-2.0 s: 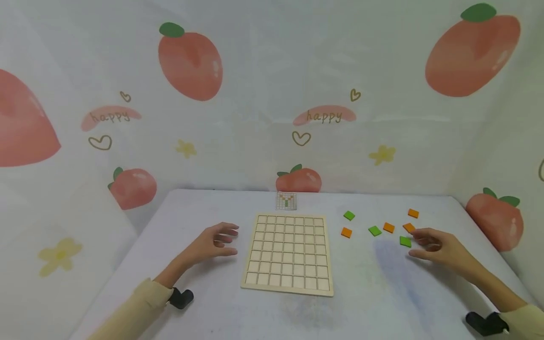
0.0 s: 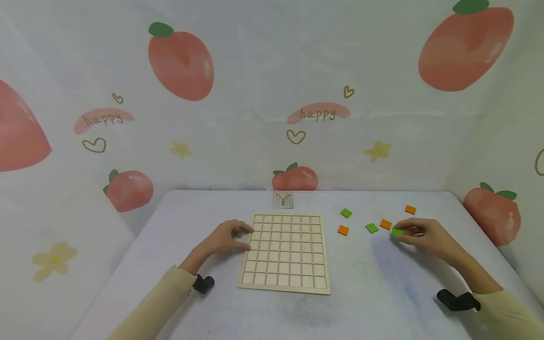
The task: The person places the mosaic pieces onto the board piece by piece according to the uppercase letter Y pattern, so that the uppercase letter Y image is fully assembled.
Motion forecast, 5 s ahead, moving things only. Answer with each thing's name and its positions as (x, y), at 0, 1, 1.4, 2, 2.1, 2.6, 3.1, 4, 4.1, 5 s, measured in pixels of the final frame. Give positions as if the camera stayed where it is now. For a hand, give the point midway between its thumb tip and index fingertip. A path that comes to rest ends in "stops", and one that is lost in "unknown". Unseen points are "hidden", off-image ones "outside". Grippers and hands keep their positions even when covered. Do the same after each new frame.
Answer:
green square tile: (397, 232) (353, 238) (341, 245) (315, 252) (311, 253) (295, 261) (284, 267) stops
right hand: (397, 235) (352, 243) (339, 249) (312, 257) (308, 258) (292, 266) (281, 271) (278, 272) (278, 272) (310, 263)

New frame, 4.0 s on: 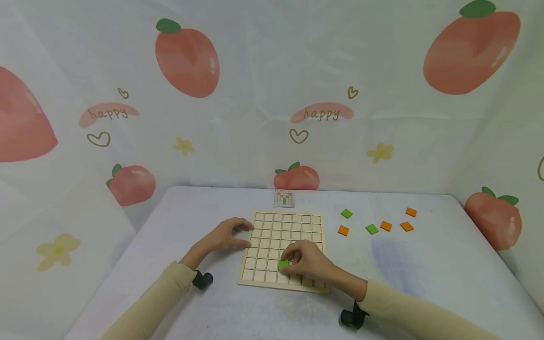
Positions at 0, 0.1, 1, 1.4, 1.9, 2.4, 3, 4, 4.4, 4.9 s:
green square tile: (372, 230) (372, 230) (372, 230) (372, 230) (372, 230) (372, 230) (372, 229) (369, 231) (369, 232) (366, 239)
right hand: (279, 269) (278, 270) (310, 262) (336, 258) (365, 241) (373, 235) (372, 233) (370, 235) (370, 236) (366, 243)

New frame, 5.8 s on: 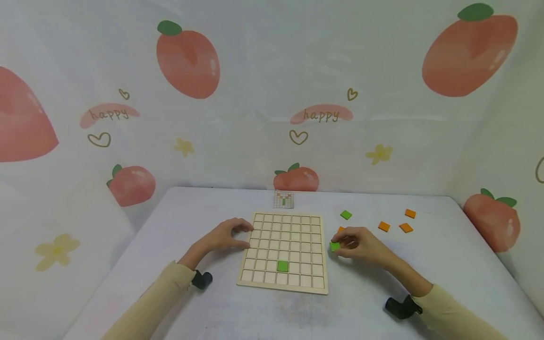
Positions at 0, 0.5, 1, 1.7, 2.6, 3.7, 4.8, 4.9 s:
green square tile: (335, 246) (322, 248) (305, 246) (291, 249) (284, 254) stops
right hand: (333, 251) (320, 252) (302, 251) (286, 253) (278, 257) (283, 254) (342, 213) (344, 212)

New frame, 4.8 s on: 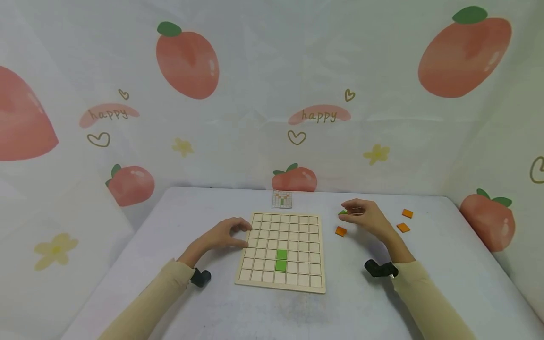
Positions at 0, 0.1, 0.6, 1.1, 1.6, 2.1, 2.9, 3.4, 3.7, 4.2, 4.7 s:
green square tile: (343, 213) (343, 213) (343, 213) (344, 213) (343, 213) (342, 212) (334, 213) (322, 225) (314, 233) (298, 240) (289, 242)
right hand: (340, 213) (341, 212) (339, 213) (339, 214) (339, 214) (337, 212) (330, 215) (319, 228) (311, 236) (294, 243) (284, 244)

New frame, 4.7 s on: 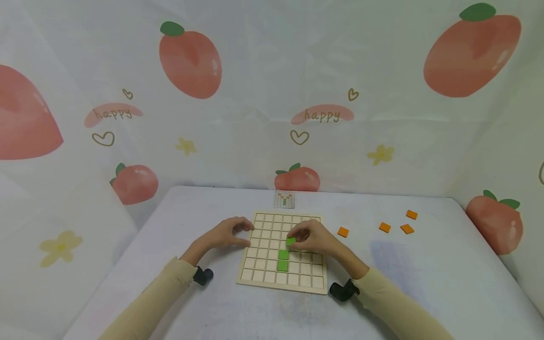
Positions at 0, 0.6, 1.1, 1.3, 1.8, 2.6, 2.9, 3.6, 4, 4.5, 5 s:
right hand: (286, 245) (280, 246) (279, 246) (279, 246) (279, 247) (310, 237) (327, 237) (353, 238) (351, 232) (341, 233) (339, 234)

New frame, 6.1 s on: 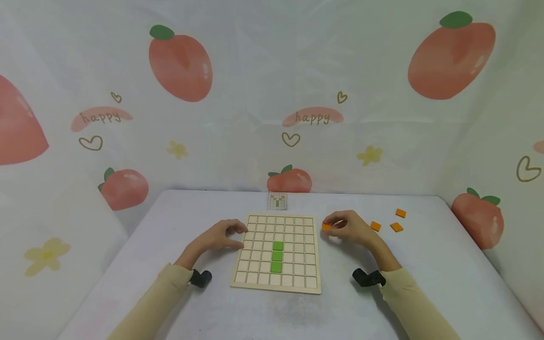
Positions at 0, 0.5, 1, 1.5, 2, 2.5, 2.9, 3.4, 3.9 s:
orange square tile: (326, 228) (309, 229) (290, 227) (278, 227) (267, 224) (262, 226) stops
right hand: (323, 231) (306, 233) (286, 231) (273, 230) (261, 227) (256, 228) stops

